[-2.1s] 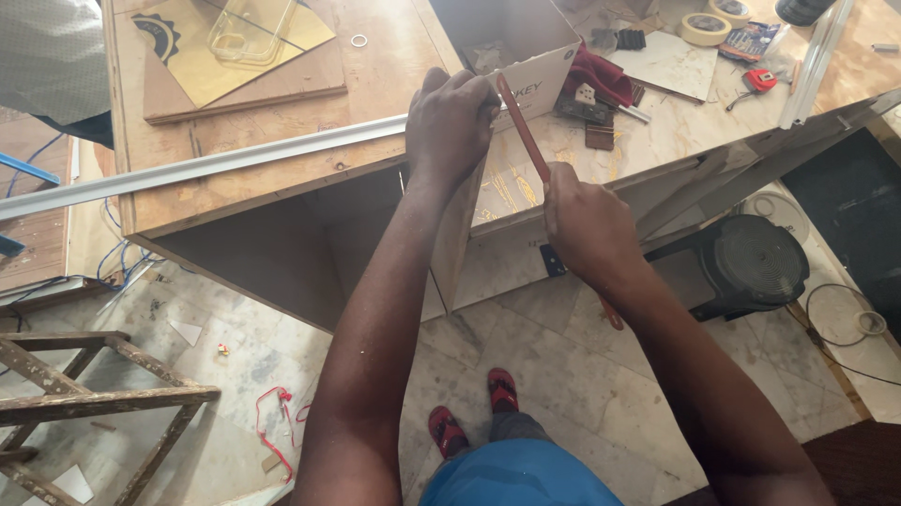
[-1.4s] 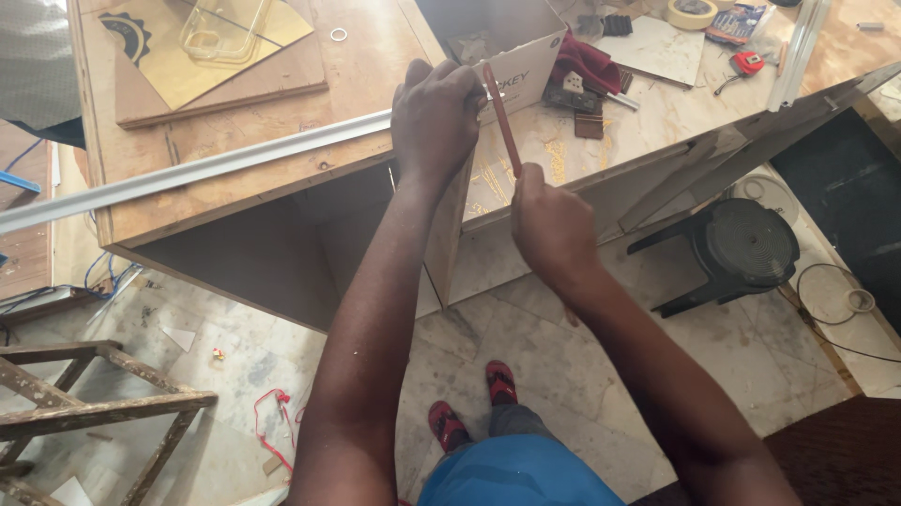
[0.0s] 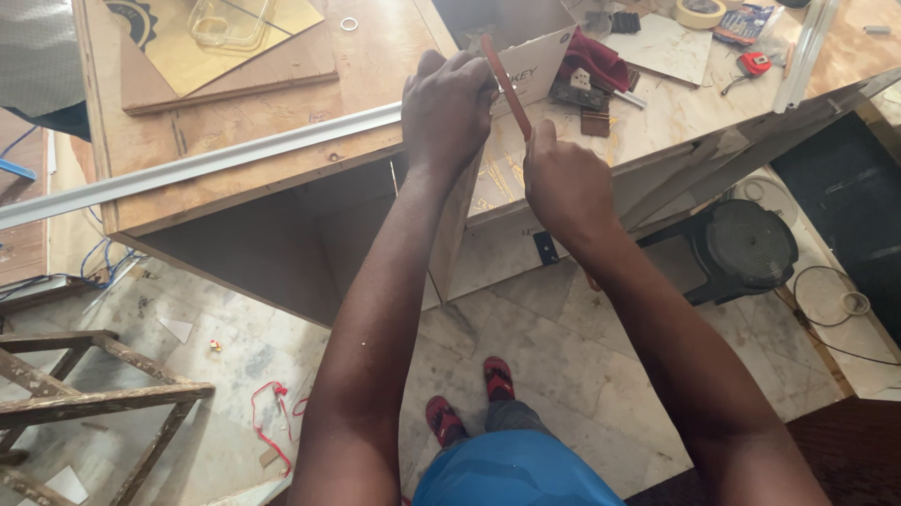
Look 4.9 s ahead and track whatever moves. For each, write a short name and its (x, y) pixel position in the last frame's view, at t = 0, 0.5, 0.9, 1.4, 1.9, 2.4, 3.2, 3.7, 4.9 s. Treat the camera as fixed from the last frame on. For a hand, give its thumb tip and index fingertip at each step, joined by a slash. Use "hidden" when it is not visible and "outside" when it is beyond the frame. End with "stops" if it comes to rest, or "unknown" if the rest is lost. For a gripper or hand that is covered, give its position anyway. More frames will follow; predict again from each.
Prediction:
orange hacksaw blade: (538, 157) (527, 137) (539, 182) (544, 152) (582, 130) (739, 105) (807, 170) (741, 170) (554, 151)
long white profile strip: (225, 157) (232, 160) (247, 156) (249, 155) (244, 153) (253, 161) (290, 146) (290, 146) (234, 163)
left hand: (494, 91)/(489, 90) (493, 87)/(487, 90) (491, 88)/(485, 90) (491, 82)/(485, 87) (491, 82)/(483, 82) (525, 95)/(510, 89) (604, 210)/(596, 199) (564, 217)/(555, 197) (490, 76)/(480, 69)
right hand: (529, 142)/(545, 139) (531, 148)/(542, 143) (539, 172)/(540, 167) (552, 153)/(532, 169) (582, 128)/(559, 147) (713, 130)/(688, 102) (791, 192)/(767, 145) (749, 184)/(718, 139) (548, 157)/(544, 98)

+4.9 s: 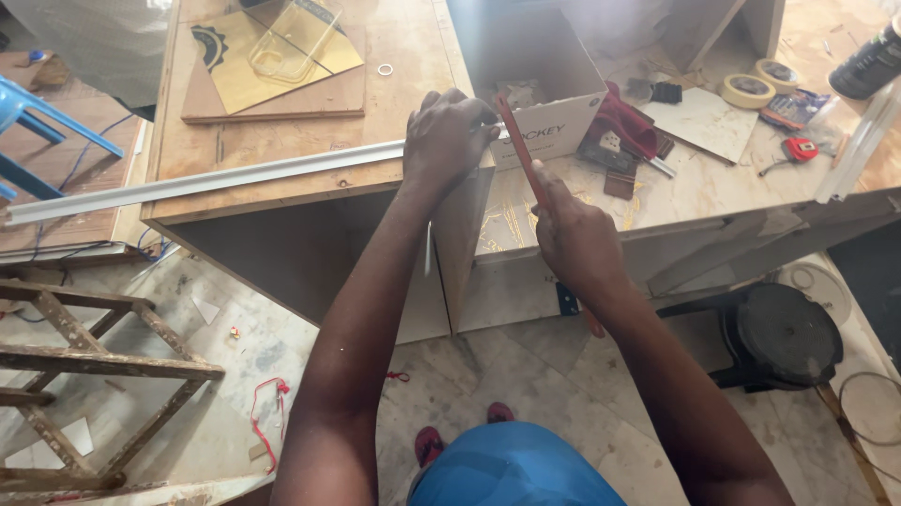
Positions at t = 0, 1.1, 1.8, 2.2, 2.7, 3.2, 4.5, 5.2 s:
orange hacksaw blade: (546, 208) (521, 191) (527, 186) (534, 182) (537, 177) (536, 167) (530, 152) (536, 168)
long white profile strip: (256, 173) (249, 172) (263, 135) (267, 160) (271, 145) (283, 149) stops
left hand: (496, 129)/(489, 121) (491, 122)/(486, 99) (503, 112)/(495, 116) (508, 109)/(494, 120) (515, 104)/(497, 115) stops
right hand: (540, 212)/(542, 157) (515, 208)/(537, 154) (522, 197)/(531, 185) (529, 193)/(535, 182) (532, 194)/(539, 179) (532, 190)/(538, 179) (524, 156)/(530, 147) (532, 187)/(534, 175)

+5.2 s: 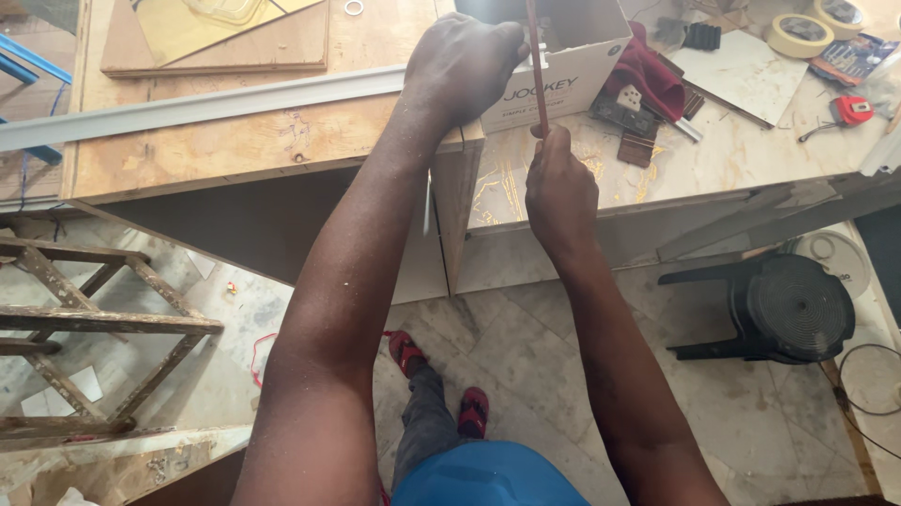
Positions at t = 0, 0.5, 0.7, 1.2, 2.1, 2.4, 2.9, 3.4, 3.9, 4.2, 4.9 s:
orange hacksaw blade: (543, 124) (538, 114) (537, 116) (542, 126) (535, 92) (535, 84) (537, 84) (536, 83) (533, 94) (536, 90) (538, 104)
right hand: (537, 146)/(541, 132) (532, 140)/(537, 124) (529, 144)/(535, 128) (537, 142)/(540, 125) (541, 100)/(517, 121) (542, 87)/(516, 113) (541, 91)/(515, 109) (537, 88)/(519, 110) (527, 101)/(521, 112) (529, 107)/(539, 115) (530, 119)/(539, 122)

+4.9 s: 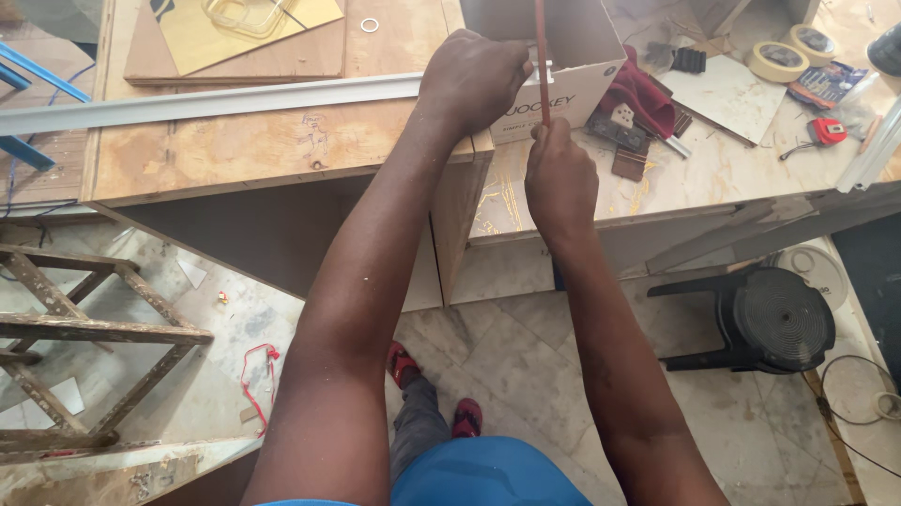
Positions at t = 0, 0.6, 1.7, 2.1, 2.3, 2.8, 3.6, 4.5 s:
orange hacksaw blade: (545, 118) (548, 161) (546, 116) (550, 157) (550, 162) (547, 167) (569, 132) (548, 140)
right hand: (538, 132)/(545, 134) (544, 181)/(547, 177) (541, 129)/(551, 135) (545, 180)/(546, 177) (548, 176)/(552, 174) (548, 183)/(545, 180) (579, 141)/(563, 140) (547, 160)/(560, 145)

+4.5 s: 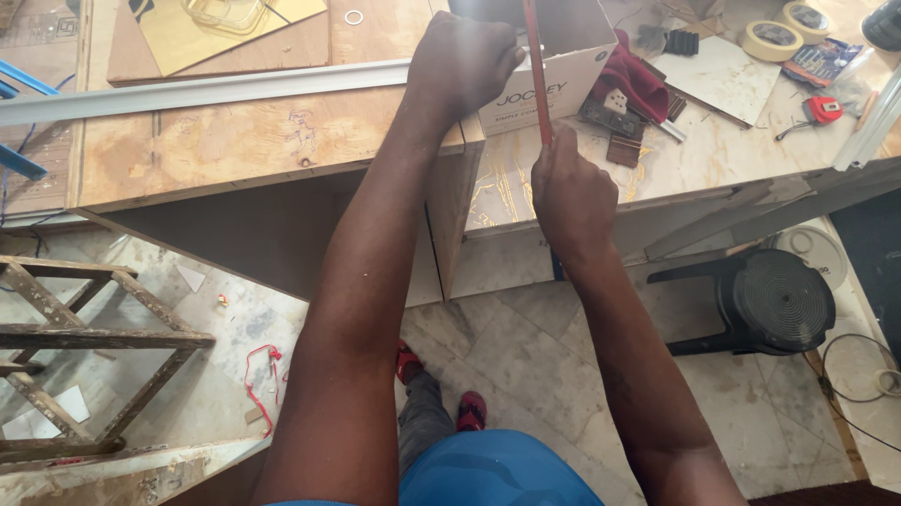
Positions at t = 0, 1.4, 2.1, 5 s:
orange hacksaw blade: (545, 126) (542, 139) (535, 94) (541, 150)
left hand: (519, 48)/(498, 60) (520, 39)/(512, 38) (520, 42)/(510, 42) unknown
right hand: (544, 148)/(557, 131) (539, 160)/(551, 149) (532, 122)/(545, 117) (536, 171)/(548, 158)

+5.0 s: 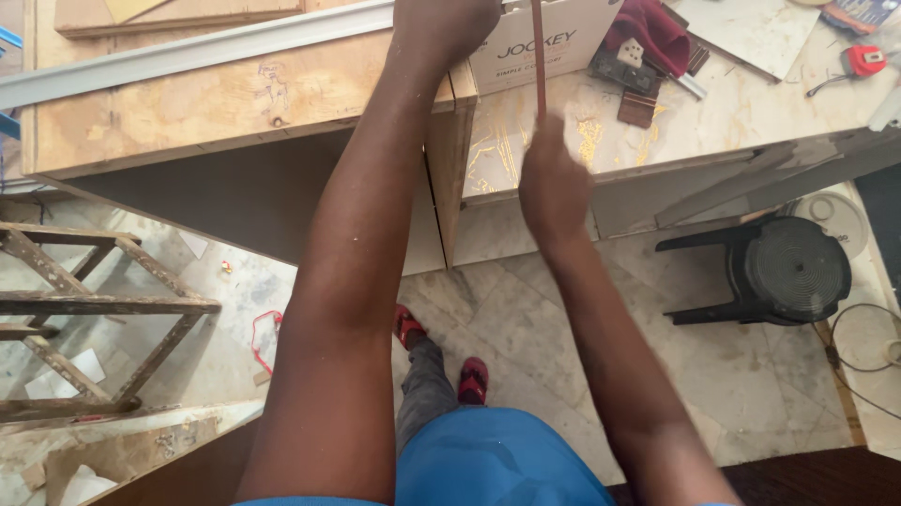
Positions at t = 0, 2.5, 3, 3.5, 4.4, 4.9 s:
orange hacksaw blade: (542, 112) (545, 118) (548, 104) (540, 48) (540, 78) (550, 75)
long white profile strip: hidden (236, 38) (243, 37) (241, 41) (216, 43) (219, 67)
right hand: (537, 136)/(551, 122) (538, 141)/(551, 130) (540, 115)/(550, 99) (535, 76)/(548, 65) (536, 107)/(552, 82) (542, 101)/(558, 82)

